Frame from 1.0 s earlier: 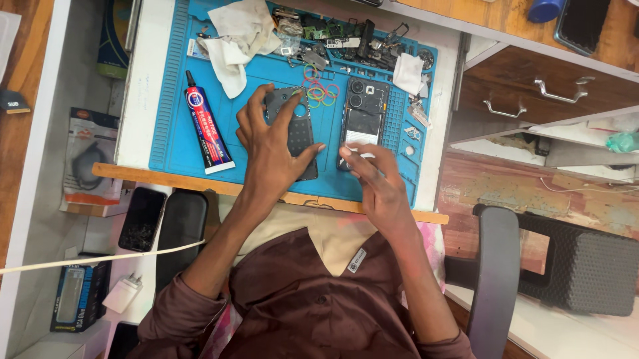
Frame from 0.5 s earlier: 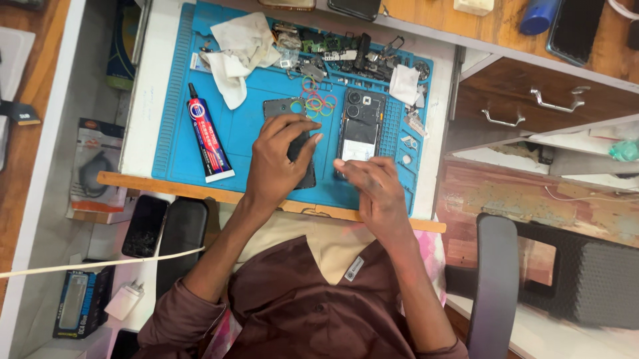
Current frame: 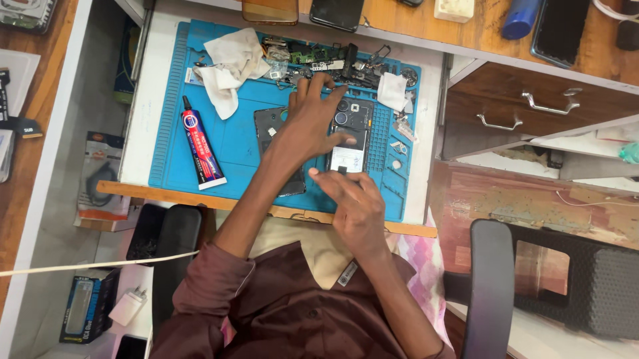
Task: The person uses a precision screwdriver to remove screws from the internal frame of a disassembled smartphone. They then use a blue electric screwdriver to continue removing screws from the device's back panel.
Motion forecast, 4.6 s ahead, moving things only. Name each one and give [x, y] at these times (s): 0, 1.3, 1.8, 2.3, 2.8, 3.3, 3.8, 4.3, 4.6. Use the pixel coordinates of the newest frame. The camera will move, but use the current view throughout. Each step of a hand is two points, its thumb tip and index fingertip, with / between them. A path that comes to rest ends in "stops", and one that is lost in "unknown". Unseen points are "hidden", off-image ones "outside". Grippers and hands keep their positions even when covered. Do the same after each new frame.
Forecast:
black smartphone with exposed internals: [350, 138] [364, 172] [310, 143] [277, 137] [256, 136] [248, 131] [253, 132] [259, 134] [267, 136]
blue electric screwdriver: [521, 16] [521, 16] outside [432, 153] [303, 258] [303, 257] [301, 252] [298, 243] [303, 238]
left hand: [350, 143]/[343, 89] [374, 176]/[364, 153] [311, 118]/[318, 117] [232, 107]/[300, 105] [218, 111]/[281, 95] [209, 113]/[274, 99] [215, 112]/[280, 101] [223, 114]/[288, 107] [231, 111]/[298, 110]
right hand: [341, 190]/[315, 168] [475, 94]/[477, 85] [503, 6]/outside [456, 128]/[416, 132] [294, 236]/[279, 240] [292, 237]/[278, 236] [291, 232]/[278, 232] [289, 224]/[275, 223] [292, 219]/[279, 217]

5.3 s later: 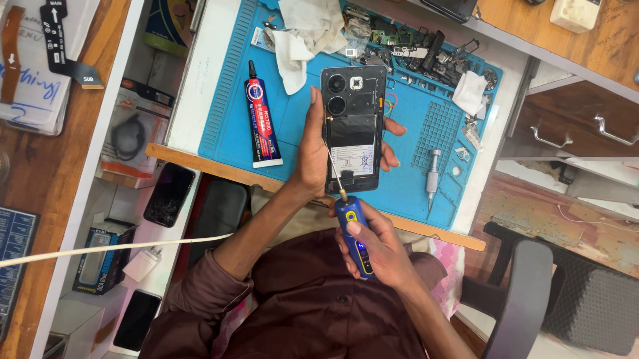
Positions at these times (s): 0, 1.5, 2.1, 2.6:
black smartphone with exposed internals: [353, 130] [365, 133] [367, 138] [371, 163]
blue electric screwdriver: [354, 236] [364, 223] [378, 219] [454, 182]
left hand: [309, 91]/[391, 99] [319, 100]/[397, 116] [318, 98]/[374, 72] [369, 115]/[409, 104]
right hand: [352, 219]/[332, 212] [360, 205]/[339, 203] [374, 200]/[351, 186] [433, 190]/[447, 159]

